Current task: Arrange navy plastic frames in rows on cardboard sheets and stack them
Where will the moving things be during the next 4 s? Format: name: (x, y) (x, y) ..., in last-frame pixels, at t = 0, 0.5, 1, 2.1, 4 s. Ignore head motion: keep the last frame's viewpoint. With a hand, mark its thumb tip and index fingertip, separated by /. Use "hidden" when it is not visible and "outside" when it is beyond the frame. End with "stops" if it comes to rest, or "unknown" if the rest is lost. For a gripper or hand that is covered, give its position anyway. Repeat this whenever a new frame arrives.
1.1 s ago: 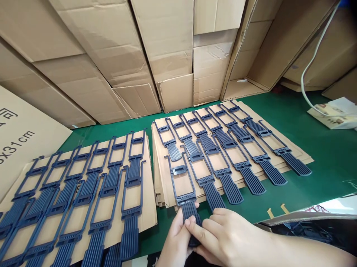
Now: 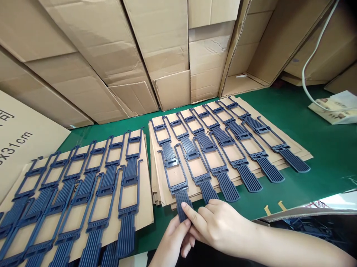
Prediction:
navy plastic frame with ribbed paddle: (178, 186) (179, 186) (179, 186) (184, 183) (129, 190)
cardboard sheet loaded with navy frames: (220, 144) (220, 144) (220, 144) (220, 144) (178, 145)
left hand: (190, 214)/(193, 230) (200, 253)/outside (146, 151)/(145, 147) (159, 164)/(151, 153) (100, 166)/(107, 155)
right hand: (193, 226)/(183, 205) (207, 222)/(197, 200) unknown

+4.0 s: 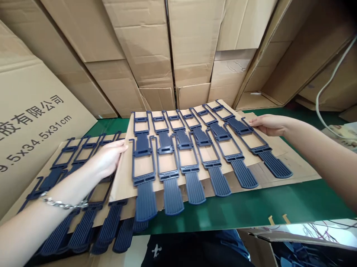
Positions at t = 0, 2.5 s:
navy plastic frame with ribbed paddle: (144, 177) (122, 196)
cardboard sheet loaded with navy frames: (192, 145) (94, 169)

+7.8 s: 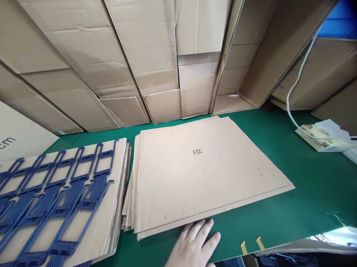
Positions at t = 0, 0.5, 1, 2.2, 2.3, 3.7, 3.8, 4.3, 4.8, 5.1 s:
navy plastic frame with ribbed paddle: hidden (291, 218) (192, 183) (160, 155) (157, 155) (144, 156) (144, 156) (146, 155) (149, 155) (149, 155)
navy plastic frame with ribbed paddle: hidden (269, 213) (170, 181) (114, 173) (113, 173) (204, 165) (204, 170) (189, 185) (167, 157) (167, 155)
left hand: (212, 265)/(218, 234) (215, 218)/(216, 191) (177, 169)/(175, 158) (117, 172)/(117, 161) (115, 173)/(116, 162) (162, 172)/(161, 160) (166, 176)/(162, 162) (163, 177)/(155, 167) (162, 177)/(157, 171) (162, 176)/(159, 171)

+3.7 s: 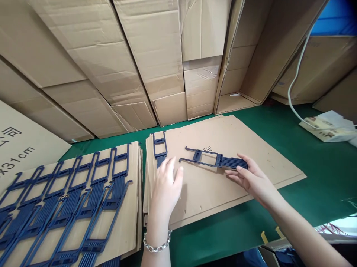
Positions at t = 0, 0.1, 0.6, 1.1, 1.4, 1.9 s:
navy plastic frame with ribbed paddle: (218, 160) (218, 164) (205, 180) (180, 155) (180, 153) (181, 151)
left hand: (180, 167)/(176, 158) (184, 171)/(177, 159) (180, 173)/(169, 166) (179, 173)/(172, 169) (179, 172)/(173, 169) (183, 171)/(169, 161)
right hand: (234, 164)/(237, 155) (233, 175)/(238, 161) (213, 193)/(202, 178) (181, 161)/(179, 152) (176, 156)/(177, 145) (188, 162)/(185, 149)

